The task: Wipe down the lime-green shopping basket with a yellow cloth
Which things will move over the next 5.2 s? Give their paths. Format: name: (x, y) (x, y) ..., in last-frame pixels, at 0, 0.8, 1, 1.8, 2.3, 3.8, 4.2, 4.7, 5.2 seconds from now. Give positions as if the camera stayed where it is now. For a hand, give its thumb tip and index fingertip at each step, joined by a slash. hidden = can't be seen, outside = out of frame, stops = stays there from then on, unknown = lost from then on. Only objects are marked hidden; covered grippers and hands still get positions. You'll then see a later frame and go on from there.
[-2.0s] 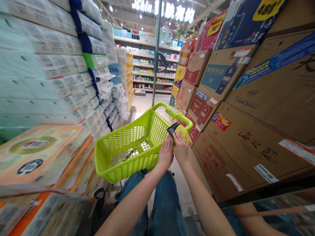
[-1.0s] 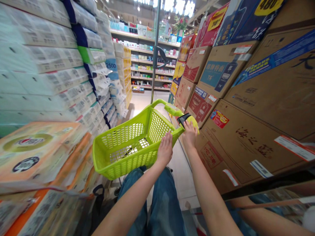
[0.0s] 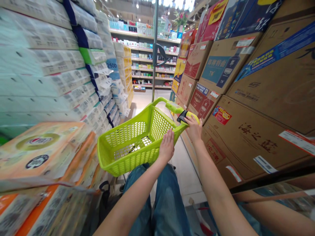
yellow cloth with black edge: (189, 118) (189, 119) (179, 126) (189, 118) (179, 125) (190, 119) (183, 122) stops
right hand: (189, 126)/(183, 119) (186, 129)/(181, 120) (178, 135)/(172, 127) (189, 129)/(184, 120) (181, 135)/(174, 127) (187, 129)/(183, 120) (186, 133)/(178, 124) (185, 131)/(180, 122) (187, 130)/(179, 123)

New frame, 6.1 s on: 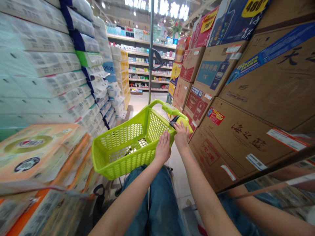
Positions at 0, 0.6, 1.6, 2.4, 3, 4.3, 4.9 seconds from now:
yellow cloth with black edge: (181, 123) (188, 124) (194, 129) (191, 133) (188, 136) (196, 129) (185, 135)
left hand: (169, 149)/(169, 133) (170, 155)/(172, 138) (167, 148)/(177, 142) (167, 149)/(178, 145) (170, 152)/(176, 141) (175, 151)/(174, 140) (174, 151)/(175, 140)
right hand: (177, 133)/(172, 125) (186, 133)/(180, 126) (189, 141)/(191, 130) (184, 145)/(187, 134) (182, 148)/(184, 137) (187, 140)/(192, 130) (180, 146)/(183, 137)

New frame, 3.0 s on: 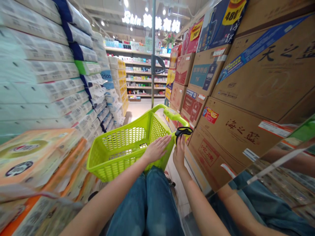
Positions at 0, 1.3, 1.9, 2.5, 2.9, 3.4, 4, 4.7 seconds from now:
yellow cloth with black edge: (184, 134) (191, 126) (180, 132) (180, 131) (178, 136) (178, 135) (185, 131) (188, 128)
right hand: (179, 146)/(180, 135) (183, 138)/(187, 127) (177, 144)/(178, 134) (179, 144)/(178, 132) (174, 148)/(174, 137) (175, 147)/(175, 136) (181, 144)/(181, 132) (181, 141)/(184, 130)

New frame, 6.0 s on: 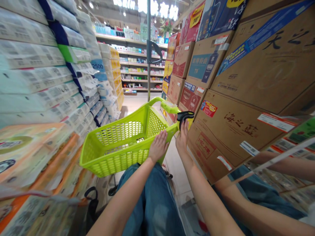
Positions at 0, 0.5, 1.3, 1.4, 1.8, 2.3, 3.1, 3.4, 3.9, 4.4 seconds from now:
yellow cloth with black edge: (186, 119) (188, 117) (179, 124) (188, 117) (183, 122) (184, 120) (175, 128) (181, 115) (186, 120) (175, 123)
lime-green shopping basket cart: (128, 140) (128, 140) (130, 141) (130, 140) (129, 140) (129, 140) (128, 140) (128, 140) (132, 140) (143, 129)
left hand: (168, 143)/(167, 133) (169, 144)/(167, 132) (169, 145)/(167, 133) (169, 145)/(167, 133) (169, 146)/(167, 133) (169, 145)/(167, 133) (167, 145)/(167, 133) (169, 145)/(167, 133) (167, 133)/(166, 132) (155, 121)/(155, 130)
right hand: (181, 133)/(183, 121) (183, 130)/(186, 119) (175, 138)/(176, 125) (178, 131)/(182, 119) (174, 138)/(176, 126) (174, 136)/(177, 123) (172, 139)/(173, 127) (185, 122)/(179, 115) (185, 123)/(181, 124) (177, 128)/(171, 126)

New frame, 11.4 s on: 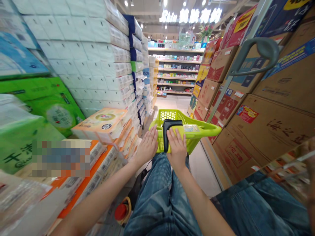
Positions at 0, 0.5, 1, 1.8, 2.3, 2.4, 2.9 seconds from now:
yellow cloth with black edge: (174, 133) (188, 131) (177, 133) (188, 131) (173, 135) (183, 133) (167, 134)
right hand: (172, 145)/(167, 130) (184, 144)/(183, 129) (177, 146)/(171, 132) (184, 145)/(183, 130) (174, 148)/(168, 134) (181, 147)/(178, 132) (168, 149)/(161, 134)

